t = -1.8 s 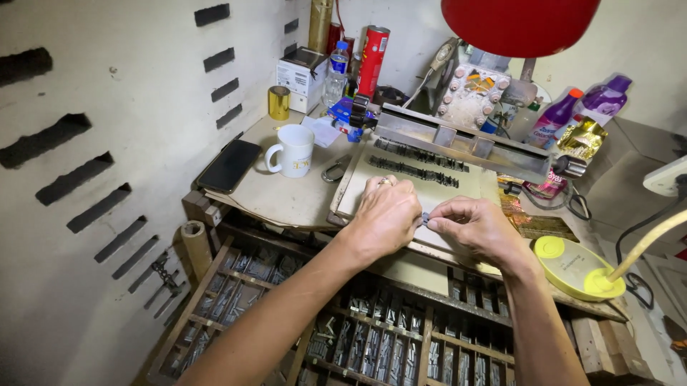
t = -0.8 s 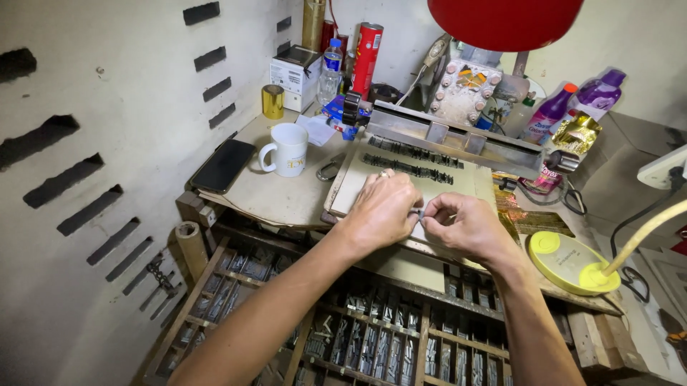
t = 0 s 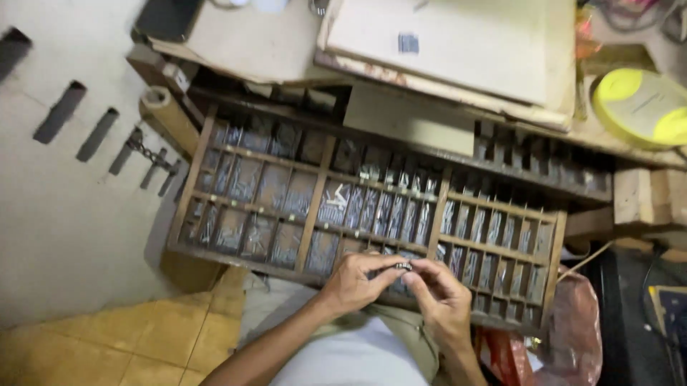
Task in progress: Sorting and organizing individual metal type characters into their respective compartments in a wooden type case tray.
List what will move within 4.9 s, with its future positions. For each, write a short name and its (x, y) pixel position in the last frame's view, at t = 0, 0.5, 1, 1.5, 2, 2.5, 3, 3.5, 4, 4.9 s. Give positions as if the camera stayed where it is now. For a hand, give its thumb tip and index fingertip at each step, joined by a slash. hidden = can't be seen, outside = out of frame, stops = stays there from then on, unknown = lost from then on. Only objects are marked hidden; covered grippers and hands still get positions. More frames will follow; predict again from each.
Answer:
first bunch of metal type pieces: (404, 266) (400, 275) (383, 276) (391, 277) (399, 288) (398, 295) (400, 304) (392, 286) (396, 281) (393, 289)
left hand: (401, 273)/(408, 262) (397, 281)/(406, 267) (388, 284)/(390, 273) (391, 285)/(396, 278) (396, 293)/(401, 286) (400, 303)/(404, 295) (403, 309)/(410, 302) (395, 295)/(400, 285) (393, 287)/(399, 271) (392, 294)/(400, 278)
right hand: (409, 278)/(409, 264) (406, 287)/(406, 273) (441, 278)/(438, 277) (449, 289)/(472, 270) (423, 292)/(424, 289) (425, 293)/(423, 283) (420, 291)/(417, 289) (384, 222)/(384, 216) (406, 291)/(403, 276) (399, 298)/(399, 283)

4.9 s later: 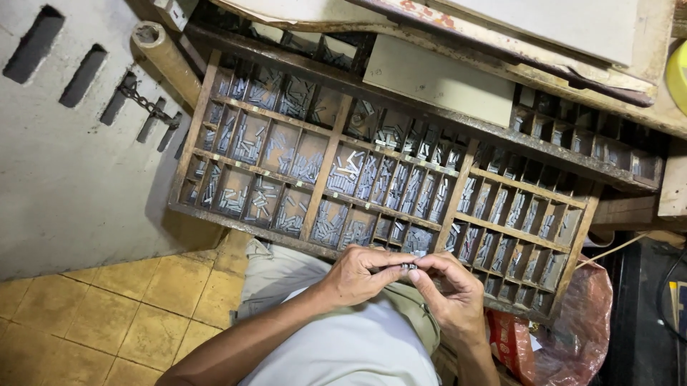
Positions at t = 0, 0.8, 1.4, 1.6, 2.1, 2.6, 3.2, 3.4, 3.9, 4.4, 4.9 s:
right hand: (413, 277)/(414, 262) (558, 203)/(555, 204) (575, 205)/(578, 200) (545, 239)/(547, 236) (551, 185)/(552, 186) (473, 179)/(470, 172) (414, 274)/(413, 257) (411, 274)/(411, 258) (425, 261)/(423, 256) (490, 172)/(495, 163) (484, 237)/(510, 222)

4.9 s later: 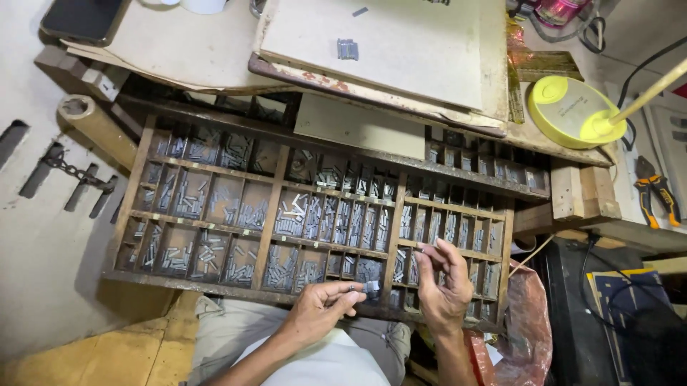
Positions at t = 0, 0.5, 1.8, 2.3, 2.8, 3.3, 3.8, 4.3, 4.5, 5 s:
first bunch of metal type pieces: (356, 292) (355, 292) (363, 304) (364, 310) (358, 297) (362, 293) hidden hidden hidden hidden
left hand: (357, 296)/(364, 286) (357, 296)/(365, 288) (362, 309)/(368, 298) (364, 316)/(371, 306) (356, 303)/(365, 287) (354, 305)/(361, 287) (363, 307)/(367, 296) (300, 143)/(307, 116) (278, 93)/(312, 55) (295, 92)/(337, 51)
right hand: (420, 257)/(439, 241) (475, 265)/(474, 260) (395, 288)/(393, 281) (348, 251)/(346, 248) (372, 254)/(364, 245) (375, 291)/(371, 290) (500, 236)/(501, 235) (400, 105)/(395, 90) (370, 76)/(368, 62) (365, 69)/(368, 41)

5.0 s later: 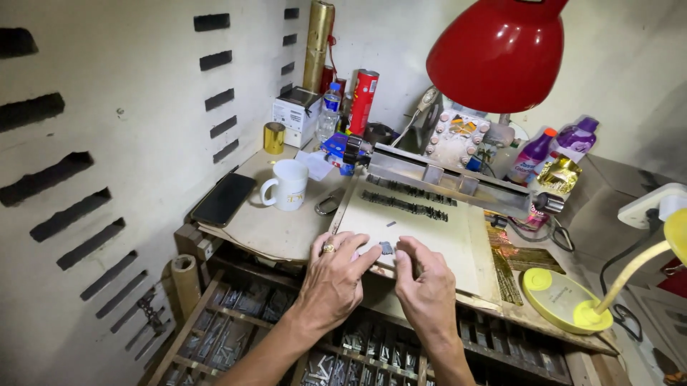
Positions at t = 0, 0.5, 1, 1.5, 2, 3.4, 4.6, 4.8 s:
second bunch of metal type pieces: (385, 248) (383, 242) (393, 367) outside outside hidden outside outside
left hand: (348, 268)/(379, 246) (362, 255)/(380, 242) (378, 377)/(395, 362) outside outside outside outside outside
right hand: (397, 258)/(398, 240) (382, 253)/(386, 250) (386, 383)/(393, 378) outside outside outside outside outside

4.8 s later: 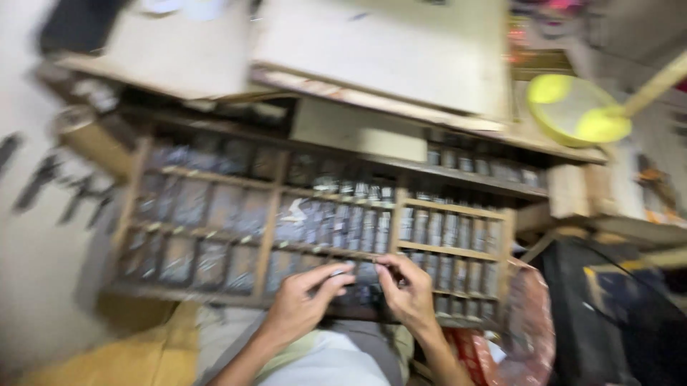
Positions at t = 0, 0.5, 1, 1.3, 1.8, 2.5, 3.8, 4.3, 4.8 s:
second bunch of metal type pieces: (338, 273) (354, 274) (358, 278) (355, 281) (354, 280) (360, 288) stops
left hand: (342, 279)/(353, 272) (355, 281)/(367, 270) (357, 287)/(366, 265) (353, 288)/(364, 266) (356, 287)/(367, 278) (361, 295)/(372, 278) (359, 302)/(373, 281) (362, 298)/(374, 284) (369, 296)/(378, 287)
right hand: (386, 266)/(382, 260) (500, 240)/(504, 231) (365, 293)/(364, 273) (361, 292)/(358, 276) (430, 286)/(428, 282) (469, 285)/(475, 275) (370, 298)/(368, 295) (417, 193)/(413, 192) (418, 276)/(433, 260)

